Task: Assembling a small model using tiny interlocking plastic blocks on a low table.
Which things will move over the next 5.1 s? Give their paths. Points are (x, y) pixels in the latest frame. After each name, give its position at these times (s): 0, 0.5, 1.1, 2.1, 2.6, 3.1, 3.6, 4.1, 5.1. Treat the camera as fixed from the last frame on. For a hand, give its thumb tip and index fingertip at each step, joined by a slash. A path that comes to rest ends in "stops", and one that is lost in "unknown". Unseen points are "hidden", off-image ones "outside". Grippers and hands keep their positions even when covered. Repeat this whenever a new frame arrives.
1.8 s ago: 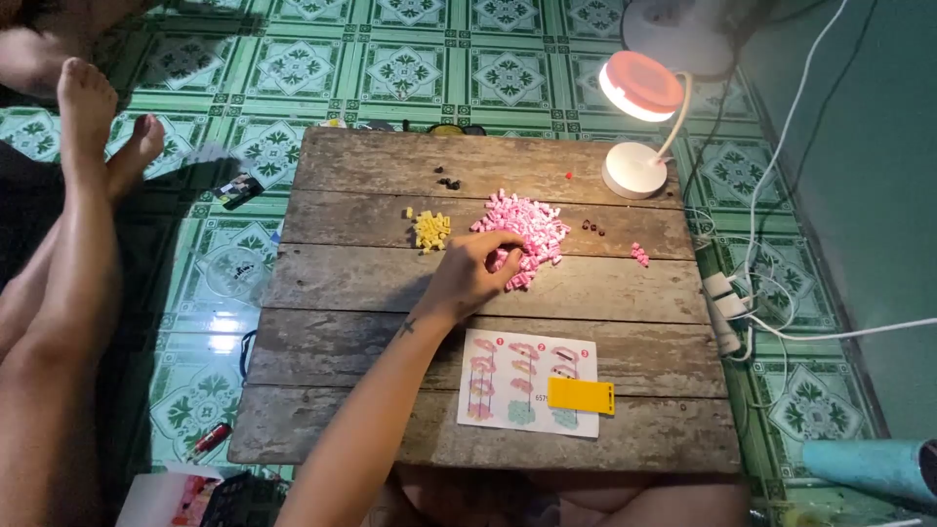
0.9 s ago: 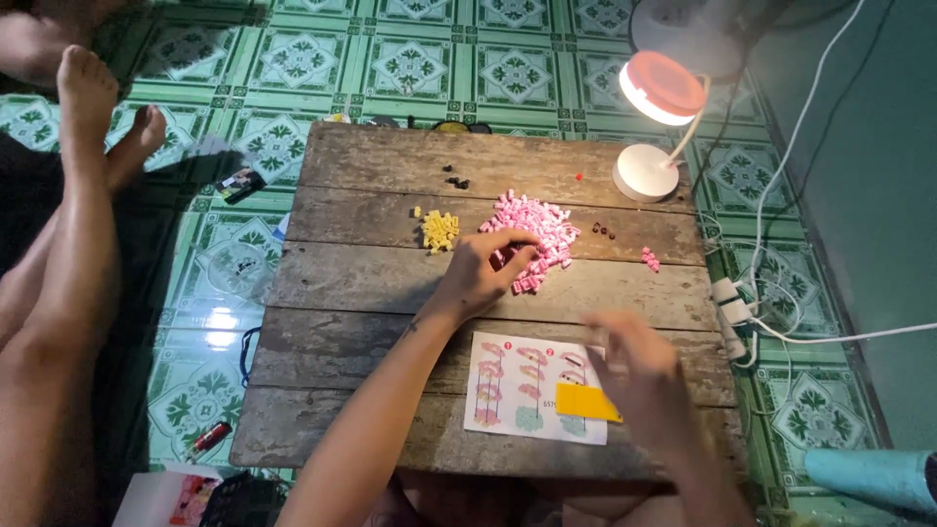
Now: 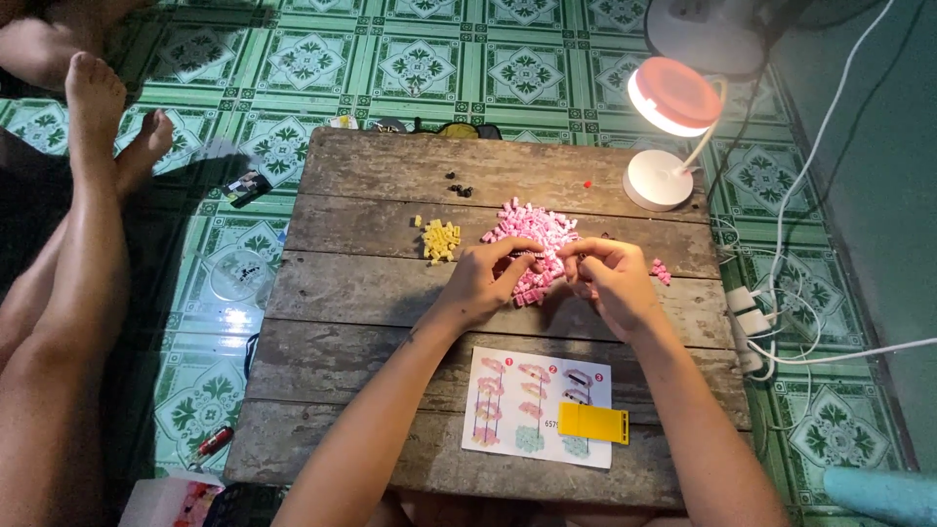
left hand: (534, 259)/(545, 253) (540, 267)/(545, 263) (548, 275)/(551, 272) (546, 264)/(552, 260) (532, 254)/(537, 249) (540, 263)/(548, 257) (541, 273)/(549, 269) (543, 264)/(548, 254) (538, 268)/(546, 260)
right hand: (581, 271)/(558, 254) (545, 270)/(540, 266) (552, 274)/(550, 275) (546, 271)/(537, 265) (546, 298)/(534, 302) (550, 274)/(546, 274) (547, 286)/(546, 286) (597, 276)/(581, 282) (541, 288)/(545, 301)

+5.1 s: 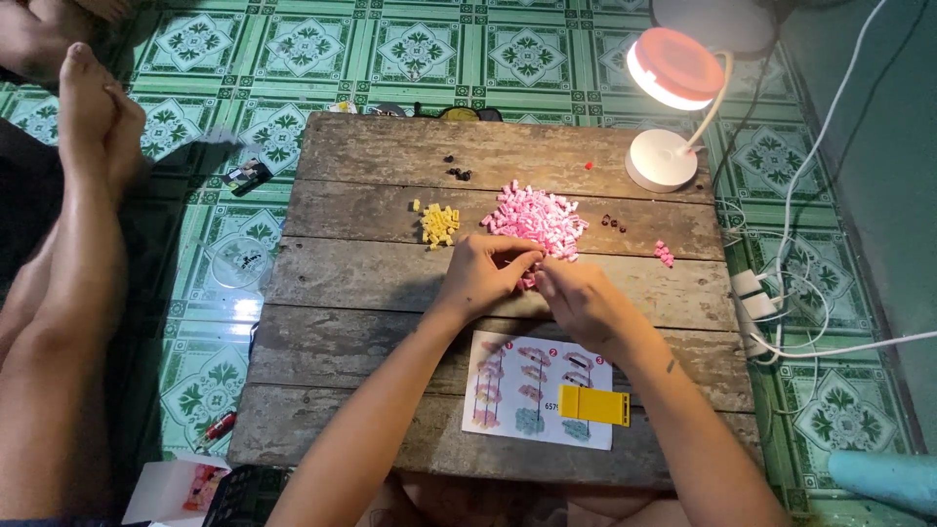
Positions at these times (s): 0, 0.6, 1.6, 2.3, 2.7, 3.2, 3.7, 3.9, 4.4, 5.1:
left hand: (538, 253)/(546, 245) (546, 255)/(549, 248) (548, 267)/(552, 259) (546, 268)/(551, 256) (546, 270)/(549, 256) (546, 271)/(556, 262) (546, 267)/(556, 255) (557, 276)/(567, 262) (556, 283)/(555, 270) (504, 221)/(509, 248)
right hand: (541, 273)/(546, 287) (558, 256)/(561, 278) (554, 268)/(555, 278) (556, 267)/(556, 275) (547, 269)/(552, 288) (554, 268)/(542, 280) (581, 260)/(567, 276) (559, 256)/(563, 284) (546, 251)/(549, 293) (521, 363)/(548, 375)

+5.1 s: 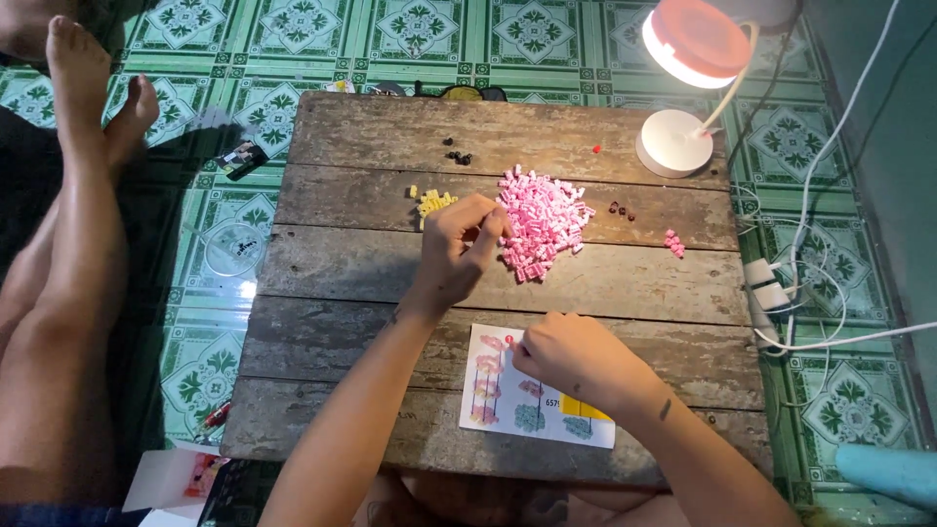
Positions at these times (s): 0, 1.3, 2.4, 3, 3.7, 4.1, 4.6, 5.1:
left hand: (503, 210)/(509, 239) (514, 217)/(513, 236) (499, 243)/(516, 235) (503, 254)/(505, 248) (501, 303)/(509, 299) stops
right hand: (521, 357)/(549, 369) (620, 195)/(630, 192) (561, 263)/(558, 255) (560, 273)/(559, 263) (555, 322)/(548, 312) (521, 307)/(524, 300) (521, 303)/(520, 299) (522, 318)/(517, 305)

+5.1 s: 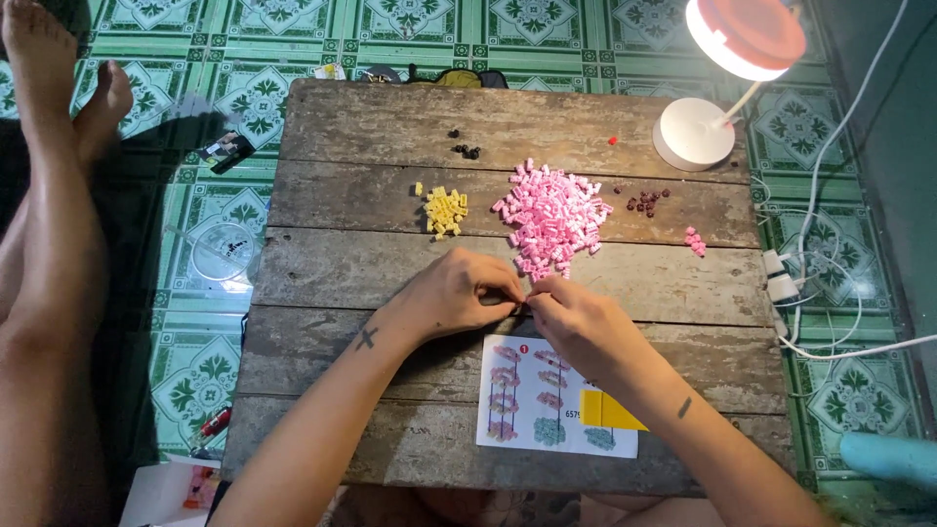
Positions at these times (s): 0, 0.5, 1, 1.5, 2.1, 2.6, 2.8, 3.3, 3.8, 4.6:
right hand: (537, 323)/(531, 311) (537, 281)/(535, 266) (546, 310)/(537, 300) (538, 312)/(537, 303) (538, 308)/(536, 304) (535, 308)/(534, 302) (533, 310)/(531, 301) (528, 268)/(525, 261) (539, 289)/(529, 275) (548, 317)/(546, 304)

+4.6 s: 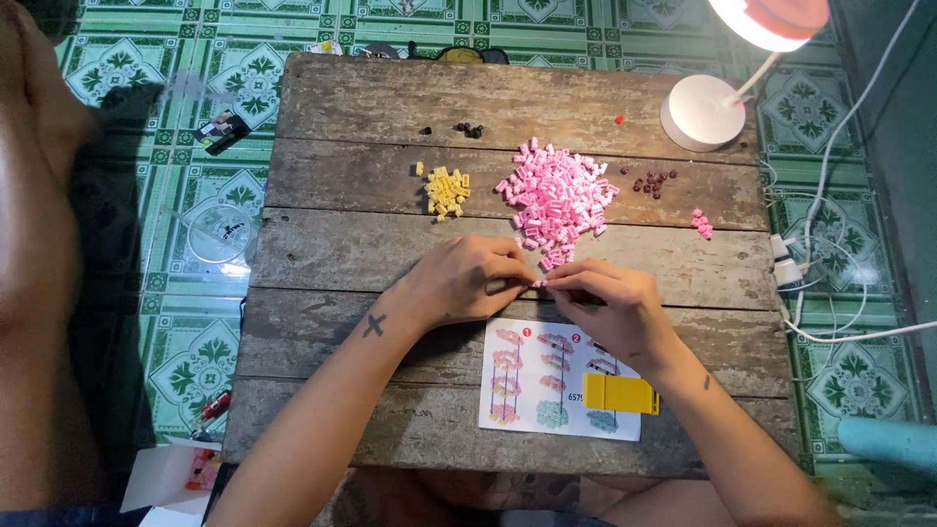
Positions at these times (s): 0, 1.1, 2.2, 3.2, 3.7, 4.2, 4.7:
small pink block assembly: (537, 284) (538, 284) (535, 280) (562, 229) stops
left hand: (522, 288)/(524, 285) (523, 289)/(526, 285) (518, 279)/(516, 276) (566, 229)/(564, 199) (563, 242)/(563, 215) (564, 248)/(565, 224) (565, 251)/(564, 226)
right hand: (551, 299)/(549, 286) (548, 294)/(549, 288) (555, 264)/(554, 253) (578, 234)/(571, 229) (570, 240)/(574, 221) stops

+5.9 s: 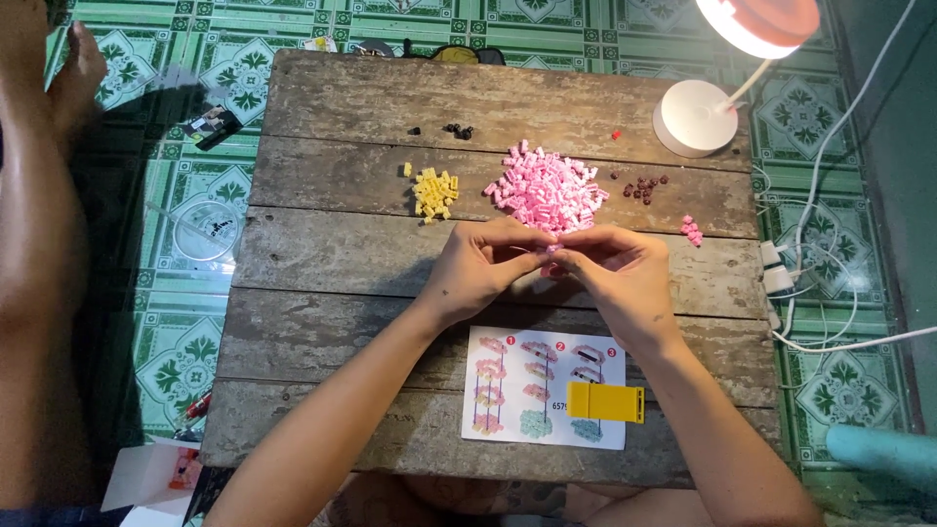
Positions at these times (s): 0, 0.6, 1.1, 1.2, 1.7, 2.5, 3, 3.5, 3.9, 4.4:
small pink block assembly: (553, 246) (536, 225) (548, 238) (551, 240) (551, 247) (548, 247) (509, 229) (518, 279) (518, 283) (526, 284)
left hand: (547, 260)/(554, 236) (539, 231)/(544, 205) (544, 238)/(543, 198) (546, 242)/(543, 197) (548, 245)/(545, 200) (549, 247)/(545, 205) (526, 248)/(523, 222) (523, 285)/(523, 278) (522, 293)/(518, 289) (522, 289)/(524, 281)
right hand: (543, 257)/(552, 232) (568, 273)/(562, 259) (569, 247)/(564, 235) (566, 253)/(561, 238) (558, 257)/(552, 244) (554, 254)/(553, 239) (559, 258)/(557, 248) (556, 260)/(552, 246) (553, 269)/(550, 259) (554, 292)/(547, 282)

